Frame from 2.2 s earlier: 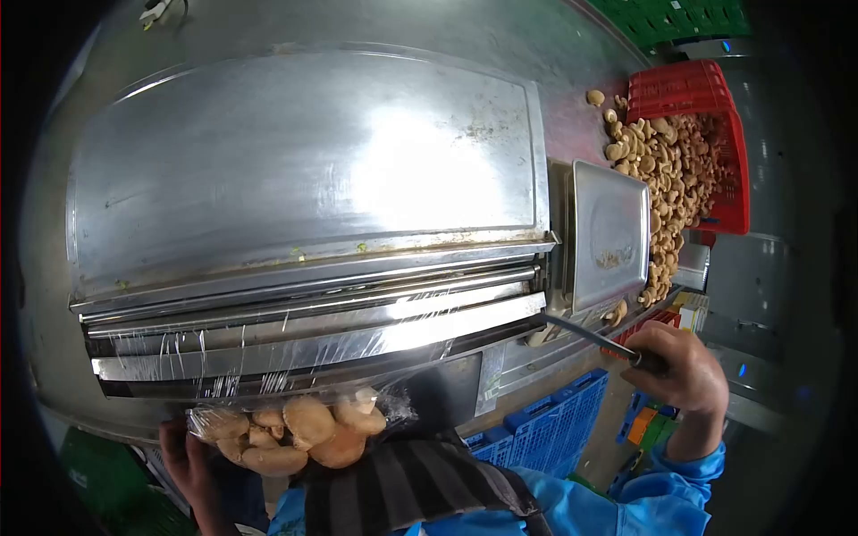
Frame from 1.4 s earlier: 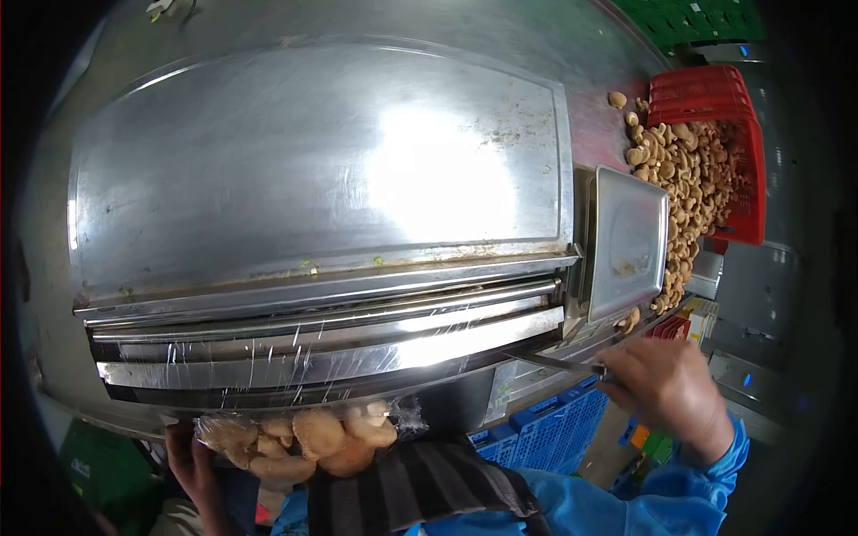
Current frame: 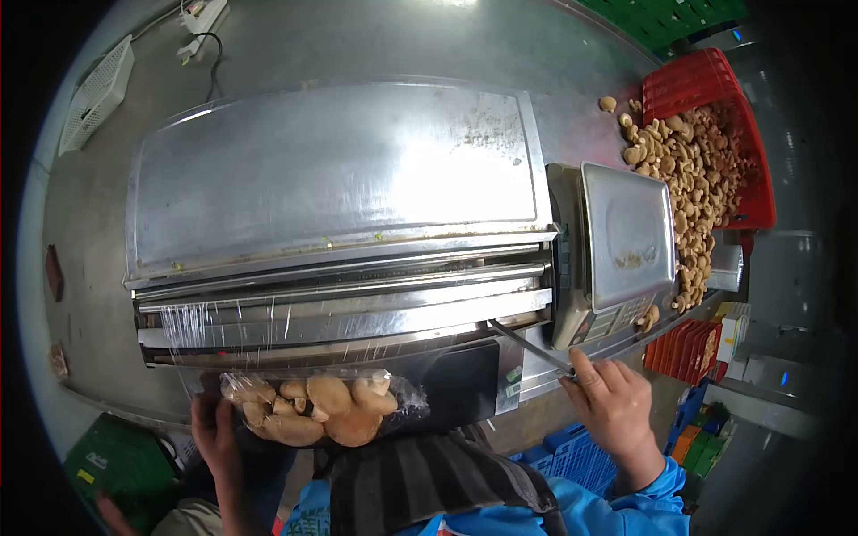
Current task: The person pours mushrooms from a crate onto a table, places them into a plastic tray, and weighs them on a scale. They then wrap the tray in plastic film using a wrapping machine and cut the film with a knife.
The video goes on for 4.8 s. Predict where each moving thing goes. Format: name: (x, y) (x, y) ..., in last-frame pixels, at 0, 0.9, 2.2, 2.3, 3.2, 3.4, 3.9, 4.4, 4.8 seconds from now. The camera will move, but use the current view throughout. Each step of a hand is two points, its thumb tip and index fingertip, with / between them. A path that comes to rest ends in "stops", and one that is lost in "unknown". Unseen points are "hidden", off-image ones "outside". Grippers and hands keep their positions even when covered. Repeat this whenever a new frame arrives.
knife: (547, 358) hidden (224, 393) (193, 402) (158, 384) (167, 391) (141, 399) (603, 380) (616, 324)
film-wrapped tray of mushrooms: (316, 409) (322, 397) (280, 413) (278, 414) (269, 396) (264, 400) (259, 427) (323, 393) (306, 399)
left hand: (222, 400)/(221, 399) (226, 403)/(225, 400) (223, 415)/(221, 411) (225, 422)/(223, 417) (238, 439)/(224, 425) (235, 435)/(221, 423) (237, 429)/(223, 423) (226, 418)/(220, 412) (222, 411)/(217, 405)
right hand: (572, 385)/(578, 353) (614, 396)/(607, 360) (274, 441)/(234, 400) (226, 432)/(187, 394) (168, 439)/(150, 379) (181, 446)/(161, 395) (175, 448)/(154, 404) (667, 423)/(643, 379) (675, 339)/(646, 313)

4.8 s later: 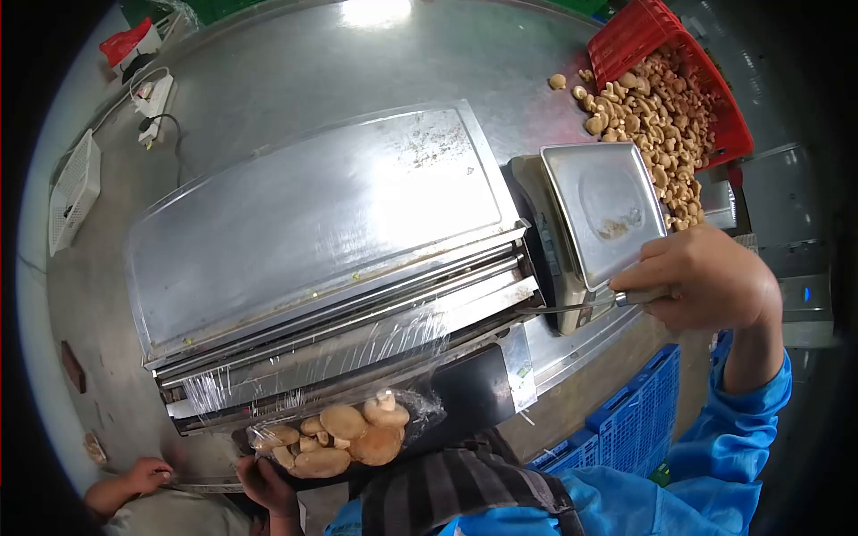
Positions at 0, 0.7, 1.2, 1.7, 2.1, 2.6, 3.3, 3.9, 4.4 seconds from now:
knife: (597, 303) (586, 299) (577, 296) (575, 326) (572, 332) (576, 317) (535, 359) (588, 340) (579, 329)
film-wrapped tray of mushrooms: (335, 435) (337, 455) (340, 457) (332, 447) (333, 439) (333, 433) (339, 442) (334, 428) (333, 428)
left hand: (260, 462)/(254, 458) (256, 465)/(260, 455) (247, 476)/(257, 462) (267, 465)/(278, 449) (280, 476)/(271, 451) (276, 473)/(264, 457) (276, 475)/(271, 459) (262, 459)/(252, 451) (260, 462)/(254, 455)
right hand: (661, 302)/(623, 285) (651, 287)/(617, 274) (631, 293)/(604, 279) (626, 355)/(607, 319) (618, 360)/(604, 328) (638, 313)/(606, 299) (582, 399)/(566, 358) (657, 340)/(631, 326) (587, 365)/(593, 345)

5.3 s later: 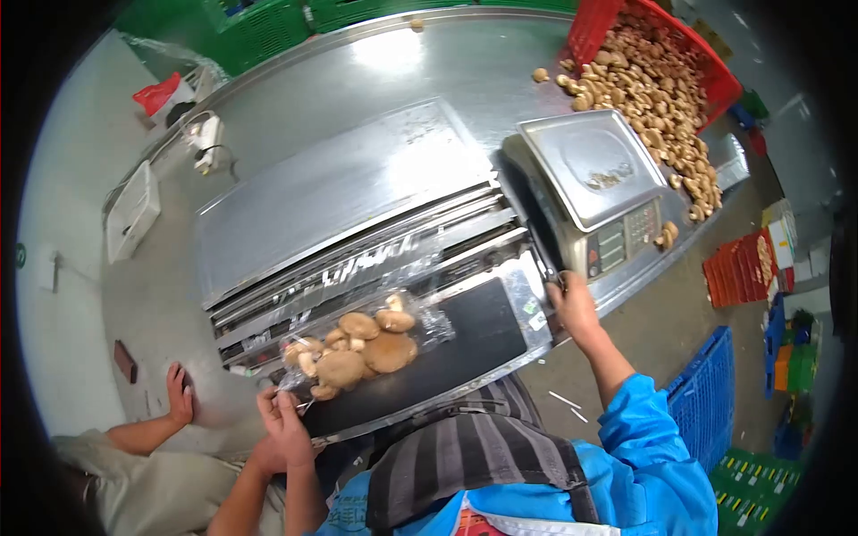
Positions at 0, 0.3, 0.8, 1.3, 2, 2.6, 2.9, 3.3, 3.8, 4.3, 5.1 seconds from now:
knife: (550, 268) (542, 275) (525, 291) (525, 291) (525, 291) (532, 280) (551, 281) (584, 285) (263, 355) (405, 300) (497, 296)
film-wrapped tray of mushrooms: (351, 351) (351, 351) (332, 363) (341, 372) (343, 363) (343, 365) (343, 365) (350, 365) (339, 381) (342, 414) (361, 425)
left hand: (305, 410)/(277, 386) (284, 389)/(281, 384) (284, 379)/(285, 378) (289, 386)/(288, 384) (291, 384)/(287, 381) (285, 388)/(276, 387) (288, 387)/(282, 378) (298, 386)/(309, 380) (294, 402)/(310, 403) (317, 455)/(334, 456) (322, 468)/(344, 447)
right hand: (553, 286)/(563, 279) (435, 337)/(437, 311) (391, 337)/(398, 331) (412, 357)/(430, 357) (426, 327)/(423, 280) (534, 299)/(548, 289) (550, 299)/(562, 292) (565, 303)/(563, 285) (282, 357)/(257, 351) (445, 308)/(405, 302) (498, 362)/(482, 341)

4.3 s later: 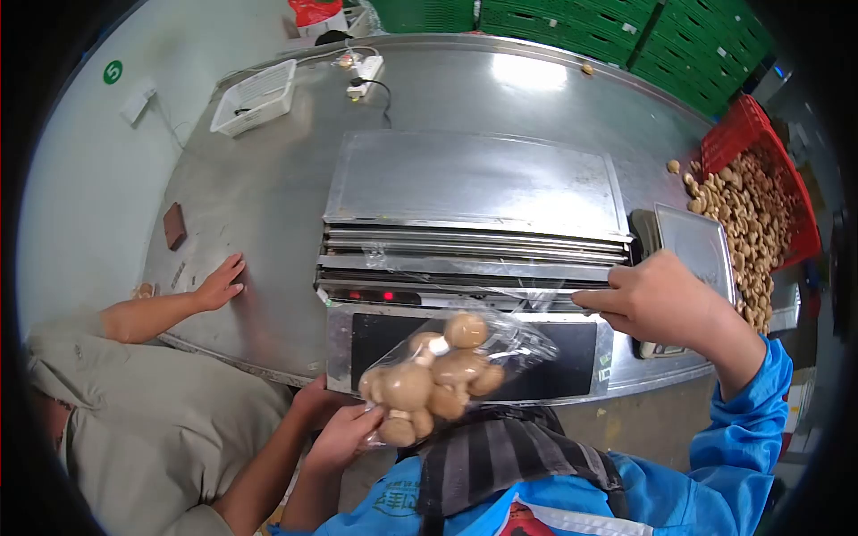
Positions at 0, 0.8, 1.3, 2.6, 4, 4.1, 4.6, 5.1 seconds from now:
knife: (570, 300) (625, 329) hidden (643, 252) (618, 220) (615, 219) (606, 216) (612, 237)
film-wrapped tray of mushrooms: (432, 379) (440, 397) (706, 309) (708, 283) stops
left hand: (379, 408)/(391, 415) (391, 422)/(410, 411) (688, 344)/(680, 303) (391, 325)/(386, 309) (393, 328)/(389, 317) (391, 329)/(387, 312) (393, 326)/(388, 300) (485, 311)/(484, 297)
right hand: (614, 317)/(587, 300) (610, 379)/(597, 360) (744, 309)/(734, 303) (688, 281)/(666, 262) (669, 261)/(648, 251) (667, 260)/(645, 250) (662, 265)/(637, 254) (666, 315)/(644, 286)

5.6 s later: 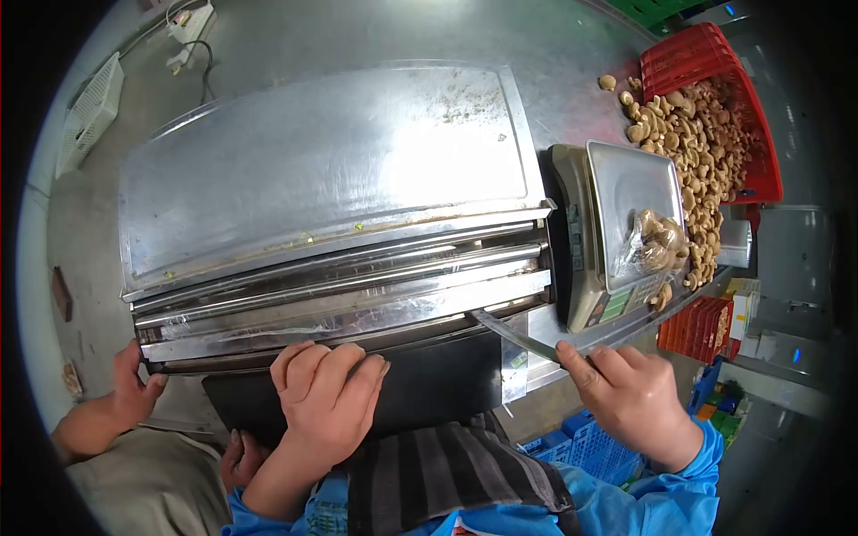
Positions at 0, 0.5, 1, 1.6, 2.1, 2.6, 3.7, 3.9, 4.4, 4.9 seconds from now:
knife: (532, 346) (548, 346) (570, 338) (569, 363) (569, 371) (658, 422) (658, 422) hidden hidden hidden
film-wrapped tray of mushrooms: (657, 241) (657, 241) (657, 241) (657, 241) (657, 241) (657, 241) (647, 318) (571, 396) (339, 487) (333, 516)
left hand: (378, 375)/(376, 364) (419, 355)/(422, 343) (439, 352)/(443, 338) (430, 453)/(429, 457) (441, 510)/(441, 514) (495, 464)/(500, 452) (661, 355)/(631, 290) (534, 443)/(503, 386) (250, 497)/(307, 449) (295, 513)/(320, 465)
right hand: (598, 384)/(570, 345) (618, 374)/(583, 340) (631, 375)/(598, 340) (671, 365)/(667, 335) (539, 337)/(554, 318) (679, 333)/(676, 334) (699, 306)/(675, 282) (641, 407)/(597, 364) (449, 519)/(404, 521) (246, 506)/(229, 486)

